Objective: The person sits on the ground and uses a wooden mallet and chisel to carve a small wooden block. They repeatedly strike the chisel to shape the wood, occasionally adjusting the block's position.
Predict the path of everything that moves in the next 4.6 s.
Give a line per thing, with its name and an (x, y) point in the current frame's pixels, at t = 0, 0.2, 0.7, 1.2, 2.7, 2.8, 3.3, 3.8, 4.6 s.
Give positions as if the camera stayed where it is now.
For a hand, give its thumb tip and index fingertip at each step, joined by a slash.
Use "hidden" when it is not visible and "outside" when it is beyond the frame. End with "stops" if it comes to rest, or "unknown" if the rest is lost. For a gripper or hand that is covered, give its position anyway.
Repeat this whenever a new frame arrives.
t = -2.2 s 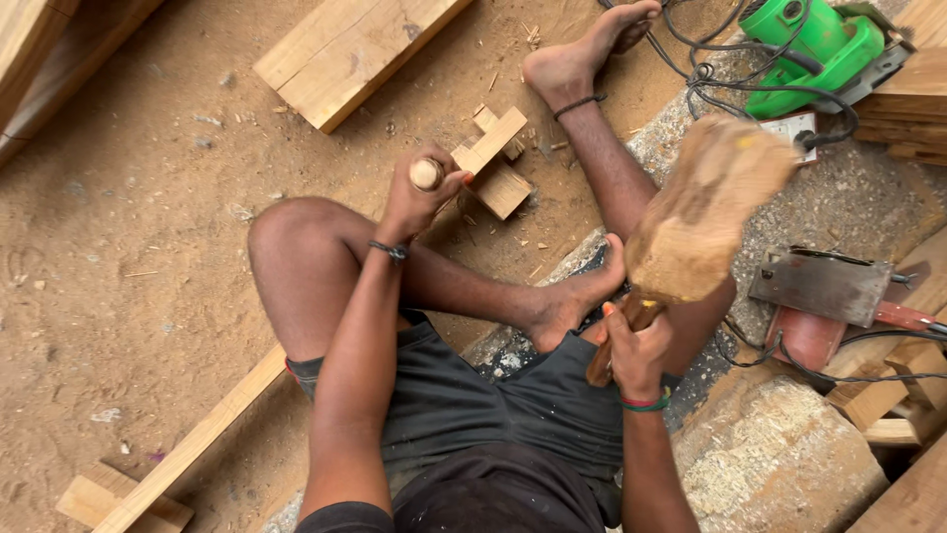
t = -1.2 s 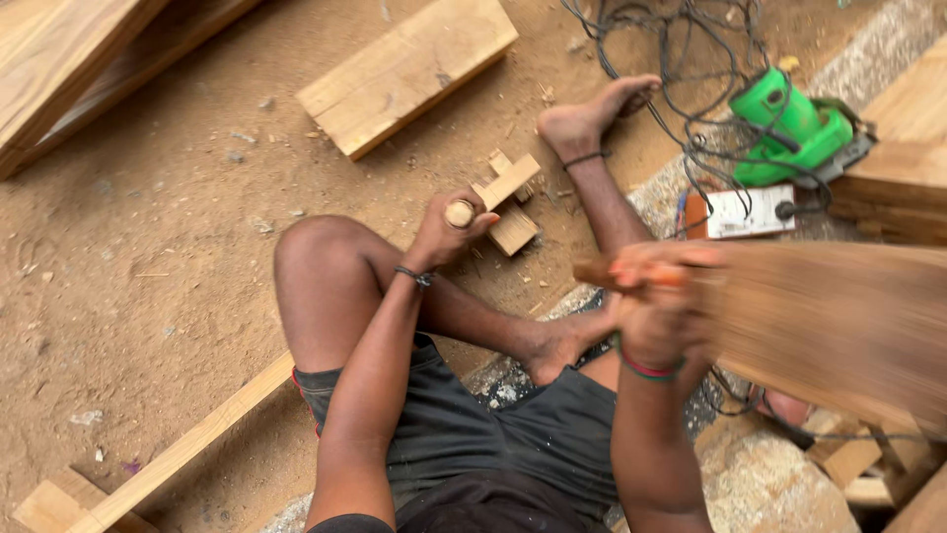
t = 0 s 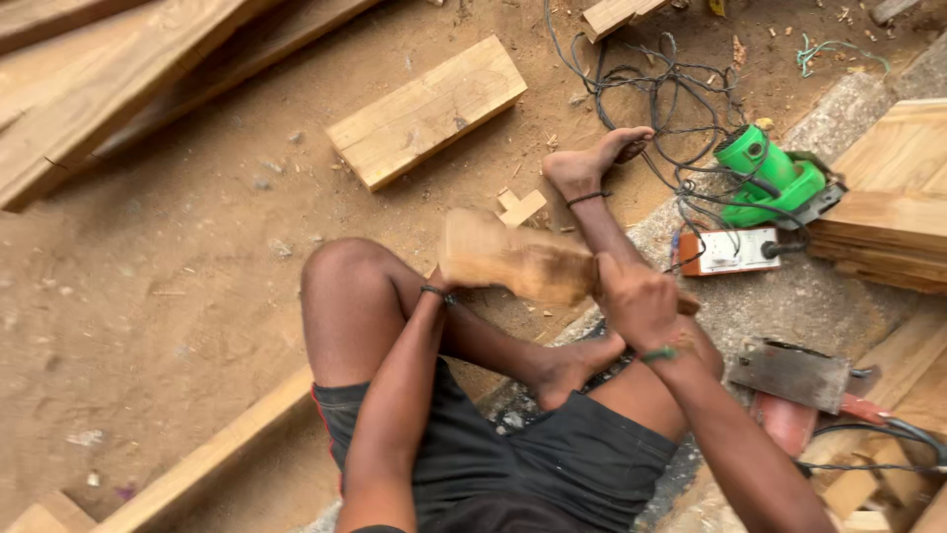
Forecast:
wooden mallet: (540, 266) (595, 229) (540, 256) (545, 245) (692, 156) (708, 169) (558, 289) (570, 294) (570, 294)
wooden-handled chisel: (479, 245) (481, 243) hidden hidden (421, 247) (438, 253) (462, 249) (530, 312) (591, 352)
long wooden plank: (278, 404) (278, 404) (278, 404) (278, 404) (278, 404) (278, 404) (278, 404) (278, 404) (292, 420)
left hand: (511, 251)/(497, 248) (510, 250)/(495, 248) (501, 251)/(488, 249) (497, 255)/(485, 252) (469, 243)/(459, 241) (481, 244)/(468, 244) (494, 246)/(480, 248) (564, 338)/(554, 318) (314, 427)/(286, 390)
right hand: (610, 289)/(615, 275) (625, 279)/(642, 263) (613, 269)/(618, 243) (600, 262)/(613, 249) (670, 251)/(700, 230) (665, 248)/(691, 229) (546, 345)/(556, 338) (510, 354)/(537, 320) (562, 373)/(557, 373)

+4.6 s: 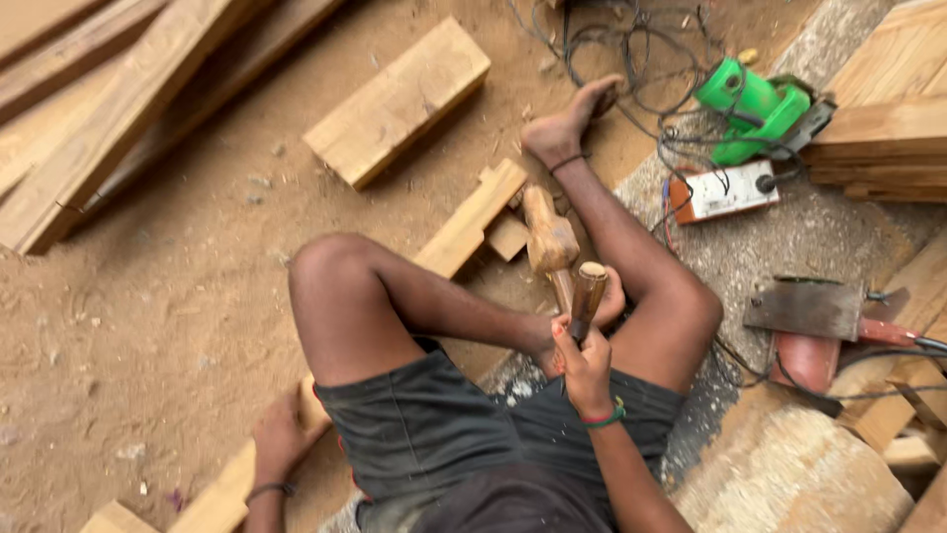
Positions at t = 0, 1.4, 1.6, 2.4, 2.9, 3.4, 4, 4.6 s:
wooden-handled chisel: (586, 301) (664, 276) (619, 268) (564, 223) (499, 188) (516, 203) (513, 203) (508, 214)
long wooden plank: (308, 403) (291, 391) stops
left hand: (329, 408)/(299, 375) (272, 425)/(249, 411) (286, 421)/(255, 394) (557, 227)/(560, 208) (527, 212)/(508, 175) (539, 213)/(529, 201) (536, 215)/(524, 208) (533, 228)/(516, 222)
right hand: (558, 326)/(554, 326) (623, 287)/(621, 285) (585, 287)/(583, 277) (531, 257)/(546, 224) (556, 281)/(574, 262) (549, 314)/(581, 304) stops

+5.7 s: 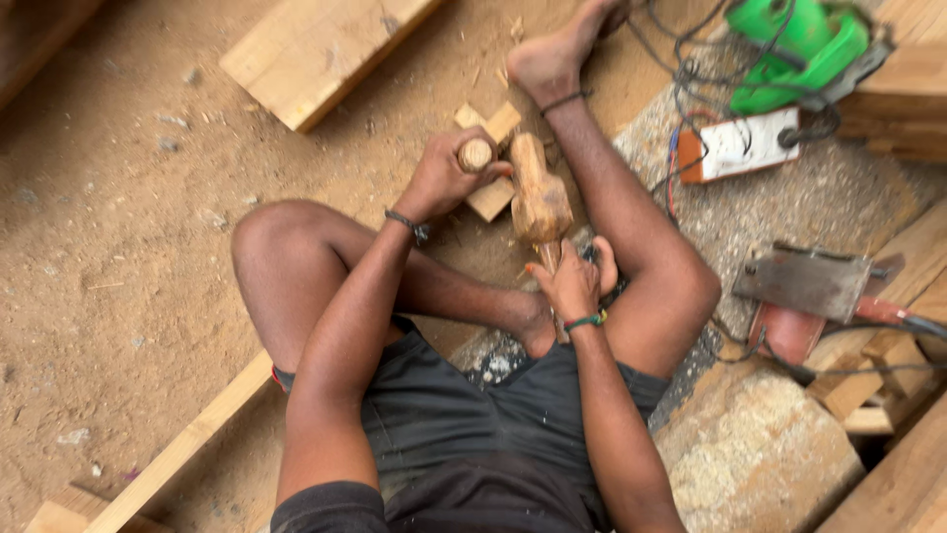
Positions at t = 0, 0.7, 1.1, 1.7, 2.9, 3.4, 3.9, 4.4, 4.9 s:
wooden mallet: (540, 207) (744, 166) (843, 303) (534, 216) (848, 401) (833, 344) (663, 251) (543, 185) (663, 305)
wooden-handled chisel: (475, 155) (480, 166) (481, 164) hidden (479, 161) (482, 151) (478, 154) (456, 133) (431, 110)
left hand: (509, 174)/(489, 160) (514, 176)/(491, 166) (515, 179)/(491, 170) (505, 181)/(489, 165) (510, 176)/(485, 169) (512, 168)/(491, 164) (510, 169)/(489, 161) (500, 174)/(495, 154) (479, 123)/(466, 121)
right hand: (531, 269)/(563, 244) (637, 302)/(634, 273) (698, 283)/(725, 268) (605, 254)/(620, 237) (849, 410)/(869, 379) outside/(920, 390) unknown

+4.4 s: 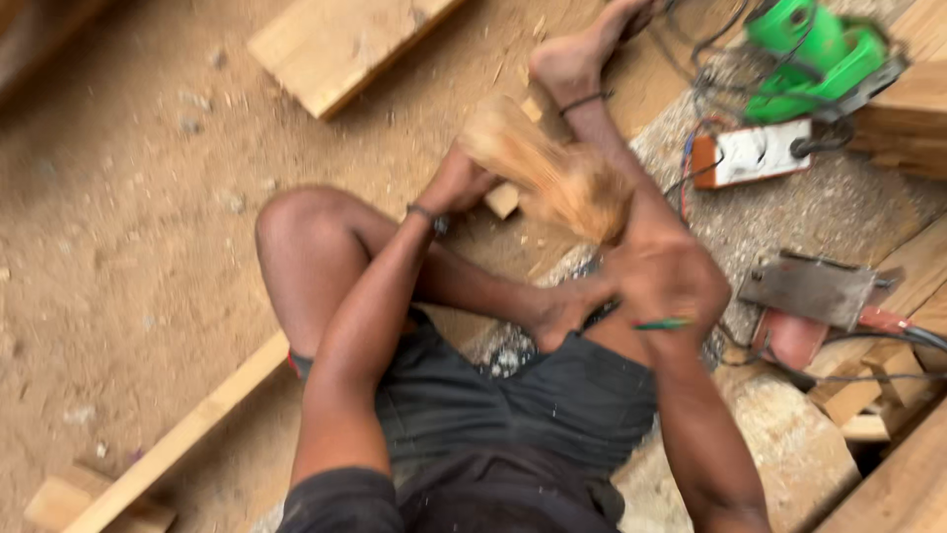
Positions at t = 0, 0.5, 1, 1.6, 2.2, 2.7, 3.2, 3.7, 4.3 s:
wooden mallet: (562, 185) (671, 308) (702, 306) (697, 291) (694, 290) (692, 286) (680, 289) (861, 295) (637, 153)
wooden-handled chisel: (477, 128) (455, 104) (529, 119) (529, 119) (522, 118) (519, 117) (521, 112) stops
left hand: (519, 172)/(514, 151) (503, 120)/(489, 117) (560, 145)/(545, 128) (555, 141)/(538, 128) (551, 142)/(532, 129) (550, 138)/(530, 125) (551, 135)/(531, 123) (551, 133)/(530, 120) (535, 121)/(533, 104)
right hand: (604, 265)/(633, 250) (645, 359)/(662, 351) (652, 357)/(657, 366) (648, 341)/(652, 347) (647, 341)/(650, 346) (645, 338)/(648, 344) (638, 341)/(648, 343) (914, 300)/outside (628, 248)/(641, 244)

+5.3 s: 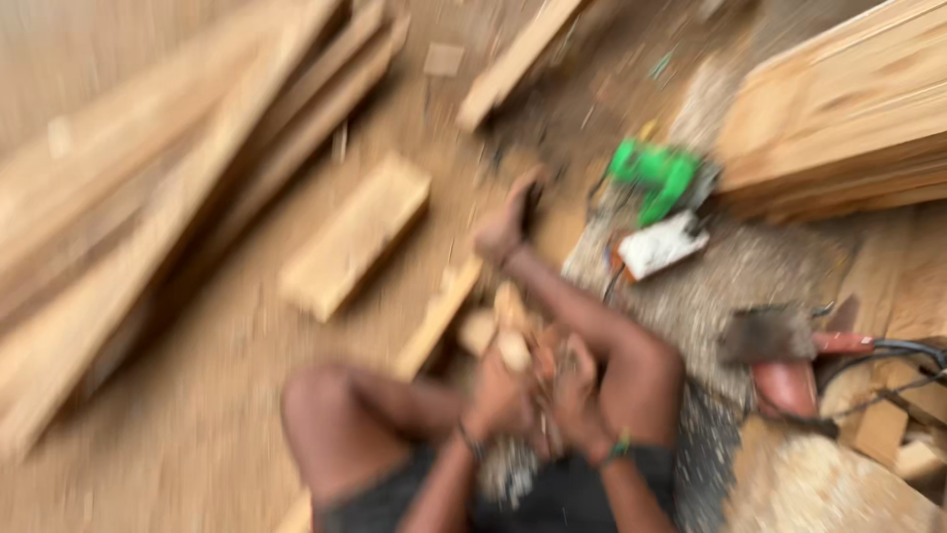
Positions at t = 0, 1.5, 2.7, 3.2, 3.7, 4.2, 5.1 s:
wooden-handled chisel: (518, 358) (581, 351) (548, 364) (533, 367) (528, 370) (512, 384) (528, 387)
long wooden plank: (422, 343) (277, 308) (156, 374) (255, 479) (288, 531) outside (311, 527)
left hand: (544, 364)/(530, 342) (570, 444)/(557, 373) (178, 466)/(201, 409) outside outside outside outside
right hand: (538, 380)/(567, 334) (546, 382)/(537, 396) (526, 404)/(525, 417) (513, 407)/(516, 419) (511, 410)/(515, 421) (505, 420)/(511, 429) (515, 422)/(516, 432)

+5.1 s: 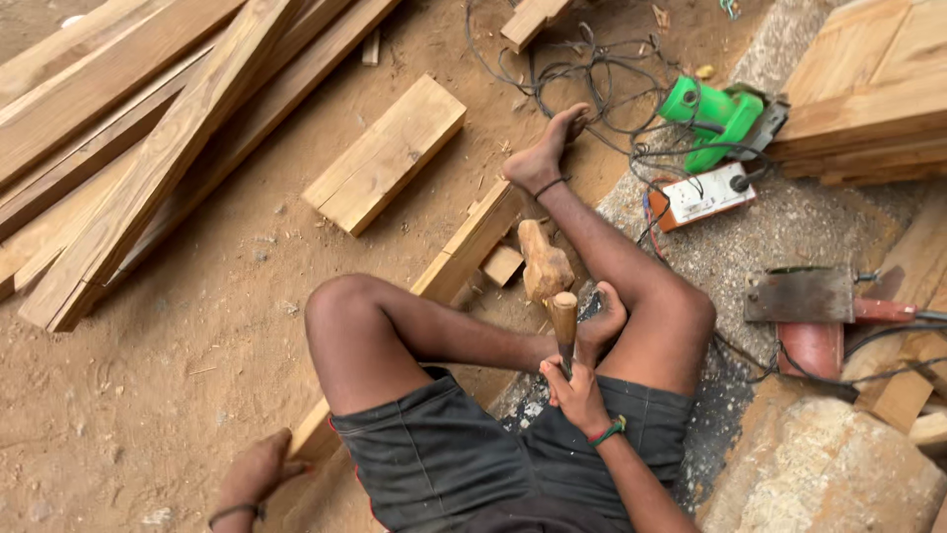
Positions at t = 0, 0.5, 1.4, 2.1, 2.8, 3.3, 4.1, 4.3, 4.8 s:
wooden mallet: (545, 268) (545, 268) (545, 268) (545, 268) (533, 289) (544, 309) (543, 323) (543, 319) (570, 291)
wooden-handled chisel: (564, 329) (568, 334) (557, 333) (611, 309) (492, 215) (507, 250) (498, 274) (494, 258) (515, 239)
long wooden plank: (318, 425) (309, 438) (325, 430) (447, 205) stops
left hand: (309, 459)/(289, 440) (312, 476)/(288, 460) (339, 466)/(303, 432) (327, 330)/(325, 321) (511, 230)/(503, 225) (518, 267)/(513, 253) (501, 290)/(497, 276) (499, 278)/(497, 266) (527, 259)/(526, 250)
right hand: (545, 361)/(543, 371) (545, 369)/(543, 377) (542, 369)/(544, 373) (559, 343)/(560, 339) (550, 312)/(562, 307) (536, 365)/(572, 349) (539, 368)/(572, 362) (542, 371)/(571, 369) (552, 362)/(557, 361)

